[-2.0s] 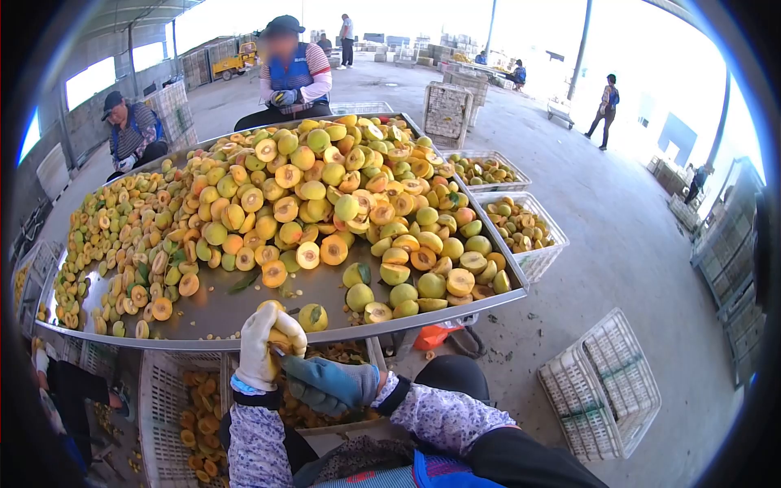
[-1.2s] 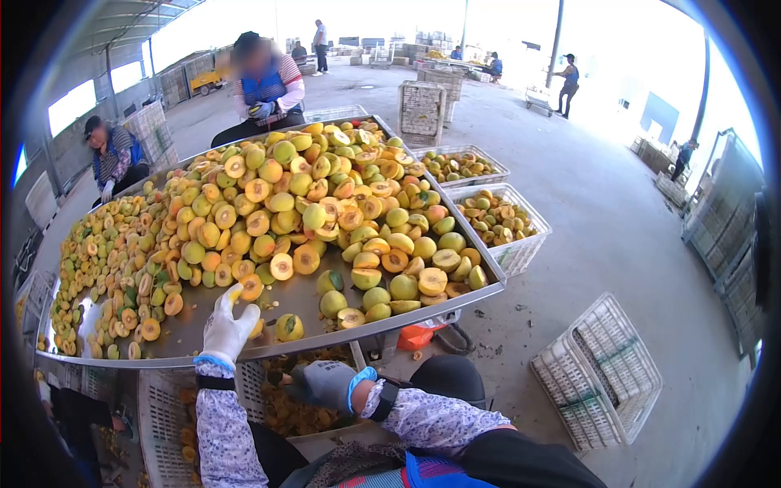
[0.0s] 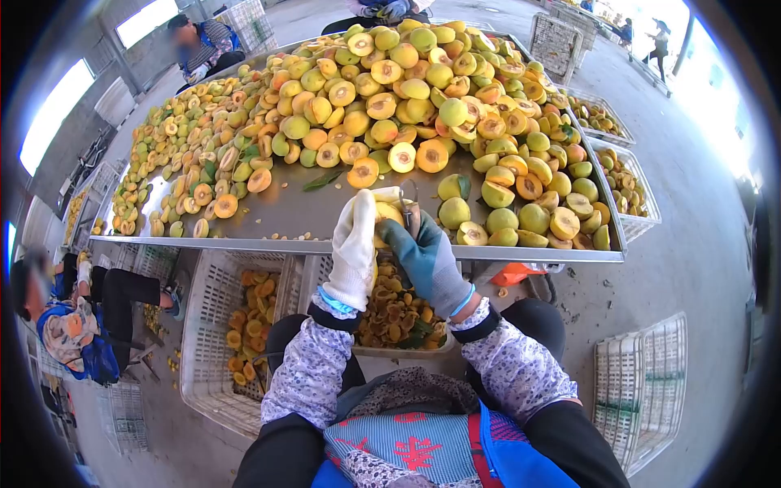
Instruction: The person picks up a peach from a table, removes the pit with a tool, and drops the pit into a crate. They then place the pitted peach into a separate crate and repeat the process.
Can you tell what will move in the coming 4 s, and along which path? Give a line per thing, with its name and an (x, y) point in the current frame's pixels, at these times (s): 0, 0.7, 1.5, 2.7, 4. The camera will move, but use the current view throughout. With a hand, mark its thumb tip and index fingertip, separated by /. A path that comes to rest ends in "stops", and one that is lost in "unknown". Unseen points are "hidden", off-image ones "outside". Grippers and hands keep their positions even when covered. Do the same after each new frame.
metal pitting tool: (411, 210) (367, 246) (361, 264) (399, 290) (383, 248)
yellow peach half: (386, 220) (358, 235) (369, 246) hidden hidden
yellow-green peach half: (400, 226) (400, 226) (400, 226) (406, 215) (374, 232)
left hand: (360, 193)/(389, 192) (323, 200)/(365, 204) (353, 201)/(383, 235) (417, 228)/(401, 201) (365, 211)/(373, 191)
right hand: (386, 221)/(389, 219) (362, 263)/(358, 268) (366, 267)/(375, 308) (388, 311)/(401, 303) (383, 262)/(380, 259)

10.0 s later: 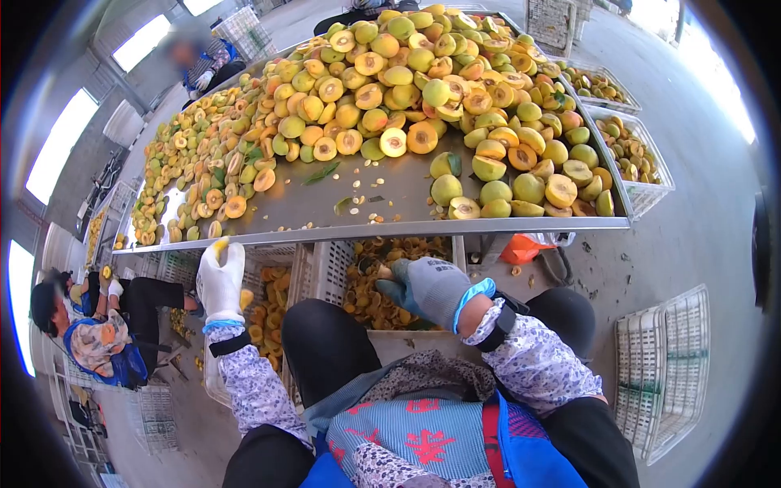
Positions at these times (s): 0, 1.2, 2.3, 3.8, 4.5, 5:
metal pitting tool: (382, 271) (386, 220) (591, 164) (429, 51) (387, 27) (357, 80)
green peach half: (447, 190) (366, 204) hidden hidden hidden hidden
white crate of peach pits: (388, 287) (388, 287) (407, 280) (393, 282) stops
heap of peach halves: (366, 83) (366, 83) (366, 83) (362, 80) (383, 88) (359, 105)
left hand: (241, 235)/(237, 233) (330, 175)/(372, 172) (428, 345)/(410, 326) (294, 105)/(282, 98) (370, 57)/(345, 54) (350, 118)/(339, 101)
right hand: (383, 285)/(398, 282) (381, 236)/(386, 240) (572, 184)/(590, 159) (427, 67)/(434, 69) (386, 35)/(391, 23) (353, 87)/(358, 73)

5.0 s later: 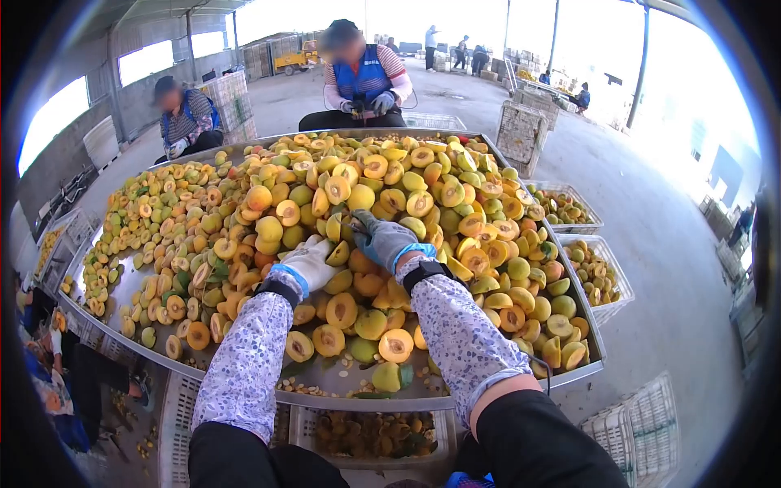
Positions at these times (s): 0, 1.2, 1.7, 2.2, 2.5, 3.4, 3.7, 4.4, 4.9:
metal pitting tool: (356, 223) (401, 393) (432, 383) (377, 400) (370, 409) (374, 430) (367, 430) (373, 427) (394, 397)
yellow peach half: hidden (358, 405) (399, 401) (366, 402) (358, 404) (381, 420) (384, 427) hidden hidden
left hand: (344, 267)/(331, 241) (370, 409)/(365, 378) (355, 381)/(389, 356) (349, 390)/(363, 362) (331, 383)/(362, 369) (371, 386)/(393, 396) (382, 395)/(402, 409) (265, 390)/(256, 379) (308, 363)/(298, 342)
right hand: (353, 233)/(357, 214) (388, 408)/(382, 400) (412, 388)/(395, 390) (376, 420)/(387, 411) (370, 426)/(375, 416) (374, 442)/(371, 459) (372, 441)/(374, 463) (377, 440)/(381, 430) (389, 412)/(393, 408)

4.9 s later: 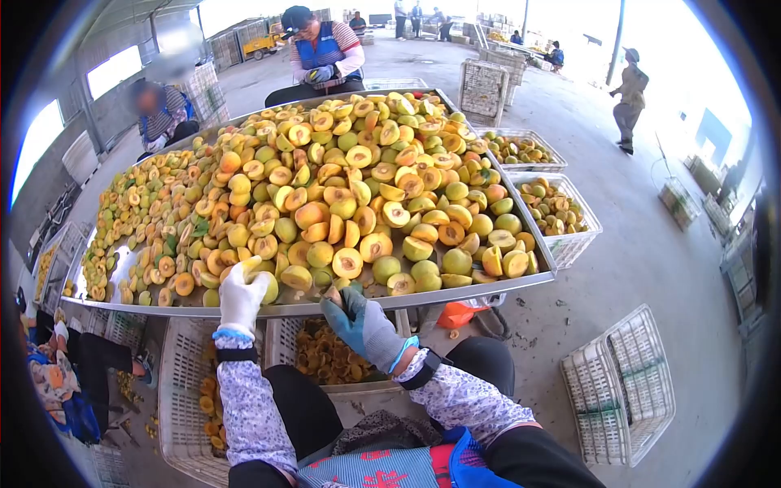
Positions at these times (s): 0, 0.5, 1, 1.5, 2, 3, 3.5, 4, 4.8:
metal pitting tool: (332, 293) (343, 259) (319, 288) (317, 304) (310, 313) hidden hidden hidden (313, 305)
yellow peach half: (261, 285) (330, 263) (309, 281) (306, 293) (307, 301) hidden hidden hidden hidden
left hand: (265, 274)/(258, 260) (315, 260)/(334, 252) (278, 263)/(307, 251) (277, 269)/(307, 266) (290, 266)/(317, 288) (318, 286)/(311, 269) (308, 269)/(301, 272) (319, 311)/(311, 286) (273, 288)/(286, 270)
right hand: (328, 305)/(333, 305) (334, 277)/(331, 277) (316, 304)/(326, 304) (311, 317)/(316, 315) (311, 318)/(321, 346) (346, 336)/(338, 320) (362, 286)/(362, 273) (354, 284)/(357, 265) (314, 322)/(324, 320)

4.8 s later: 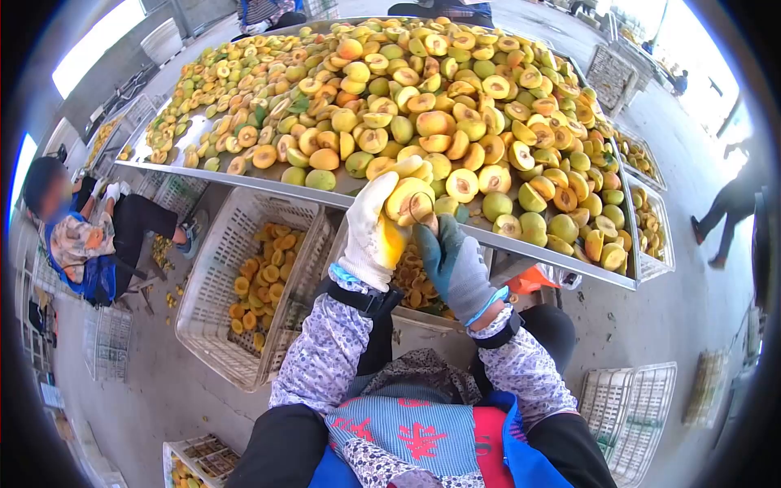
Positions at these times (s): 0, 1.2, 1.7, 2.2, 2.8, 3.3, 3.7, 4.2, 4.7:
metal pitting tool: (425, 213) (427, 226) (433, 220) (420, 224) (405, 238) (427, 252) (422, 248) (436, 207) (423, 211)
yellow peach half: (409, 201) (424, 209) (429, 208) (422, 209) (426, 226) hidden hidden hidden hidden
orange-yellow peach half: hidden (385, 169) (385, 169) (385, 169) (385, 169) (385, 169) (385, 166) (412, 183) (417, 199)
left hand: (391, 179)/(408, 166) (409, 169)/(443, 190) (418, 174)/(441, 174) (404, 167)/(435, 183) (426, 178)/(438, 217) (259, 173)/(267, 179) (389, 163)/(375, 154) (420, 159)/(421, 156) (393, 161)/(423, 170)
right hand: (420, 232)/(429, 233) (419, 239)/(428, 242) (427, 234)/(416, 242) (424, 230)/(411, 266) (411, 245)/(404, 277) (424, 263)/(435, 266) (418, 258)/(426, 258) (430, 221)/(431, 223) (417, 224)/(423, 229)

